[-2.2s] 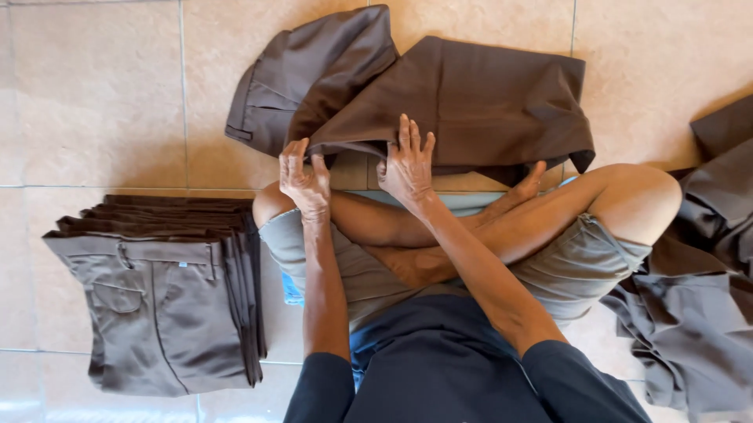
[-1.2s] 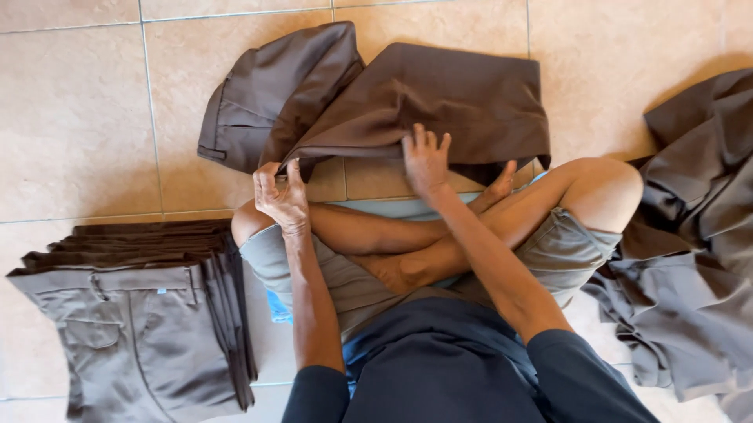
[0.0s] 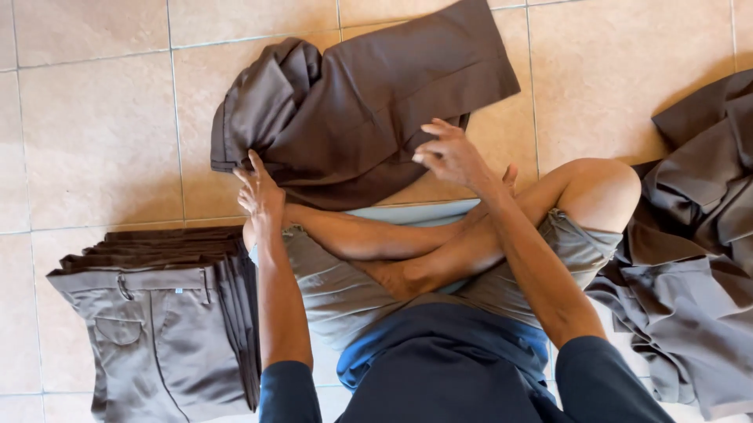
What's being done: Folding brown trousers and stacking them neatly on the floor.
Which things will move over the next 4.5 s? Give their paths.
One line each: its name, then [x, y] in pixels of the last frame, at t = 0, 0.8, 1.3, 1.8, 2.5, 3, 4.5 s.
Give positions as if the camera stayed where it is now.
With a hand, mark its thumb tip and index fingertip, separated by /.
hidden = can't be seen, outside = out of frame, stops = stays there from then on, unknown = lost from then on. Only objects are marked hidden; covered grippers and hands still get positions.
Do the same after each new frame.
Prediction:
brown trousers: [347, 112] [341, 116] [328, 121] [340, 138] [320, 149] [332, 150] [343, 135]
left hand: [275, 192]/[251, 154] [427, 138]/[420, 117] [283, 149]/[290, 150] [316, 145]/[306, 130] [447, 182]/[444, 176] [426, 211]/[409, 178] [386, 156]/[372, 143]
right hand: [427, 156]/[421, 149] [447, 149]/[459, 135] [477, 125]/[480, 121] [419, 164]/[422, 129] [483, 108]/[446, 123] [463, 121]/[478, 120] [533, 113]/[536, 125]

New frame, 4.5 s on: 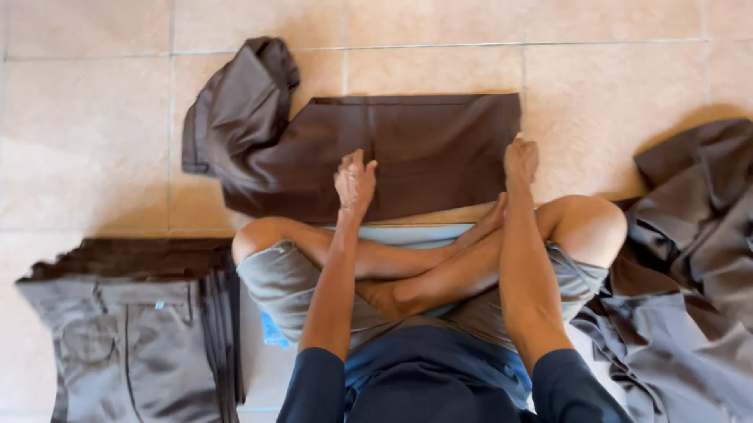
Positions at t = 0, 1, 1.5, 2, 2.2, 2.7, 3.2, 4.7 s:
brown trousers: [335, 143] [325, 148] [323, 145] [328, 148] [333, 141] [361, 136] [326, 138] [350, 127]
left hand: [377, 167]/[363, 154] [358, 106]/[357, 93] [369, 128]/[353, 106] [383, 166]/[361, 148] [387, 166]/[365, 147] [451, 202]/[438, 176] [472, 219]/[447, 220] [295, 168]/[283, 187]
right hand: [516, 138]/[518, 149] [504, 143]/[523, 142] [504, 143]/[521, 144] [516, 129]/[524, 130] [519, 128]/[532, 125] [599, 69]/[606, 74] [440, 128]/[454, 124] [401, 176]/[388, 163]

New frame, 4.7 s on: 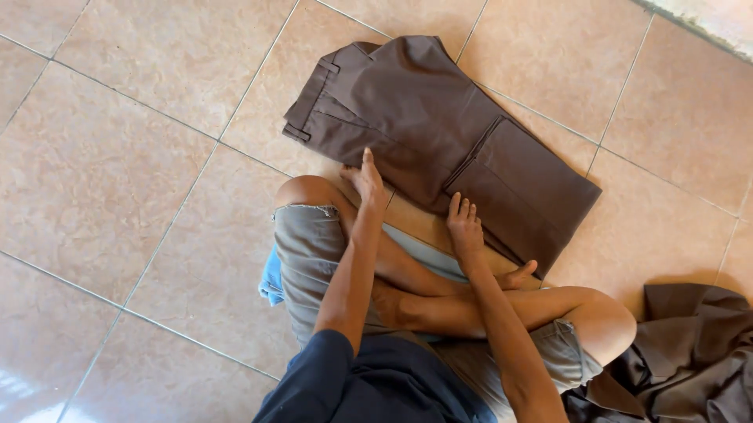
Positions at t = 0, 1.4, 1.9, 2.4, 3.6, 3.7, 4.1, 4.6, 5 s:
brown trousers: [441, 141] [443, 140] [440, 148] [444, 144] [449, 126] [445, 131] stops
left hand: [369, 149]/[345, 159] [349, 84]/[338, 77] [371, 98]/[354, 112] [360, 71]/[345, 31] [315, 105]/[307, 93] [295, 108]/[286, 99] [301, 106]/[279, 98] [285, 95]/[278, 87] [275, 123]/[269, 116]
right hand: [462, 209]/[458, 192] [419, 195]/[447, 173] [418, 195]/[446, 174] [419, 195]/[448, 173] [426, 188]/[456, 166] stops

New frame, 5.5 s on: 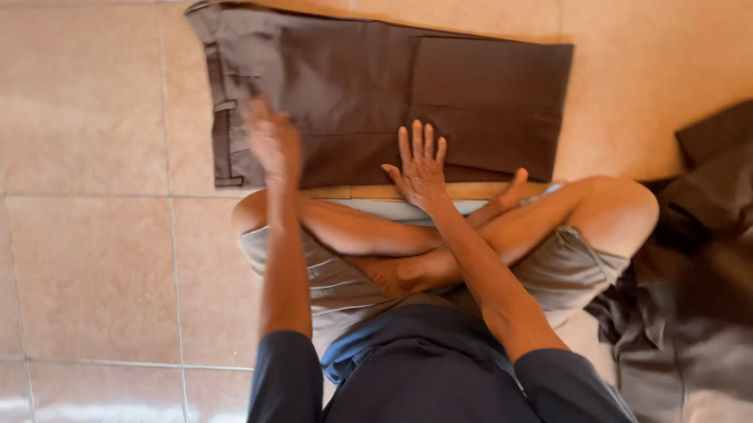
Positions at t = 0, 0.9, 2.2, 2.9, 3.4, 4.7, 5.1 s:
brown trousers: [388, 100] [395, 100] [341, 91] [338, 85] [336, 87] [395, 77] [390, 80]
left hand: [277, 122]/[268, 103] [423, 155]/[422, 132] [306, 120]/[291, 119] [272, 121]/[258, 126] [277, 113]/[259, 115] [384, 154]/[378, 140] [331, 155]/[334, 153]
right hand: [384, 169]/[403, 130] [571, 107]/[580, 101] [434, 120]/[434, 137] [387, 128]/[398, 97] [382, 134]/[396, 107] [464, 125]/[483, 132] [399, 150]/[400, 165]

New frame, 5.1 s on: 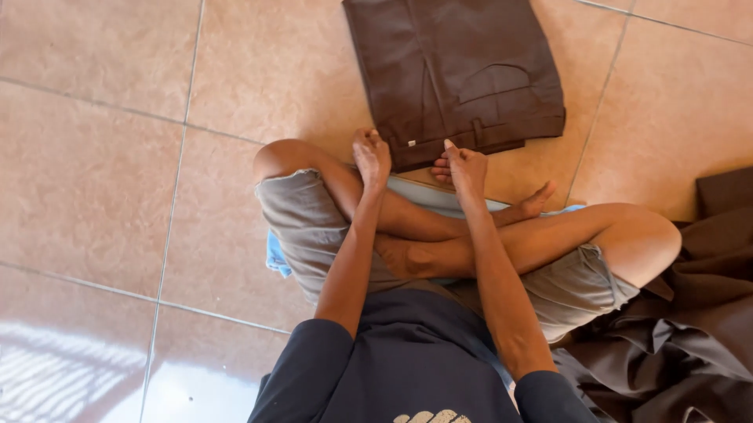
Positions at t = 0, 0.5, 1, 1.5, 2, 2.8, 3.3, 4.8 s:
brown trousers: [453, 68] [458, 67] [475, 66] [463, 70] [463, 80] [452, 92] [463, 87] [450, 86]
left hand: [373, 134]/[375, 134] [386, 120]/[376, 122] [402, 123]/[386, 122] [373, 70]/[378, 35] [366, 68]/[356, 65] [373, 138]/[357, 128] [406, 48]/[389, 20] [384, 153]/[355, 116]
right hand: [448, 142]/[443, 158] [432, 145]/[430, 160] [490, 141]/[496, 149] [490, 153]/[489, 156] [499, 148]/[503, 153] [512, 127]/[545, 105] [490, 117]/[510, 97] [499, 127]/[539, 126]

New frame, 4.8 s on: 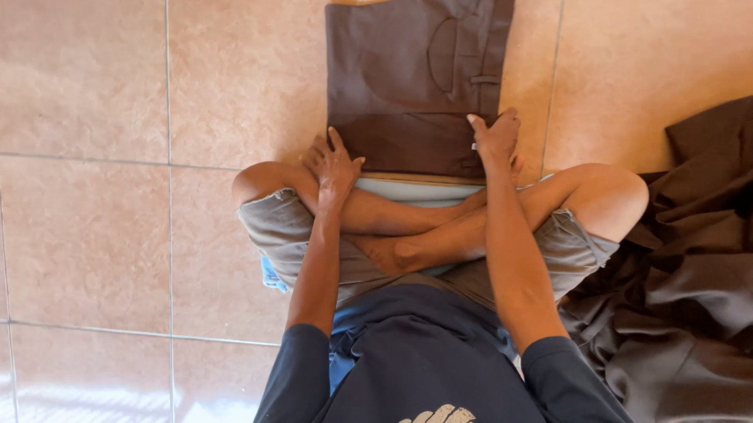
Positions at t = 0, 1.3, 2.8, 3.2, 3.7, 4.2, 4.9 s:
brown trousers: [414, 88] [410, 87] [413, 87] [409, 76] [408, 74] [406, 68] [404, 81]
left hand: [362, 161]/[327, 131] [357, 124]/[332, 97] [360, 125]/[332, 97] [357, 120]/[327, 93] [373, 101]/[352, 64] [362, 47]/[339, 12] [398, 169]/[399, 137]
right hand: [469, 120]/[507, 113] [482, 116]/[494, 115] [478, 102]/[509, 88] [423, 116]/[452, 88] [371, 151]/[384, 111] [373, 147]/[384, 107] [408, 136]/[400, 101]

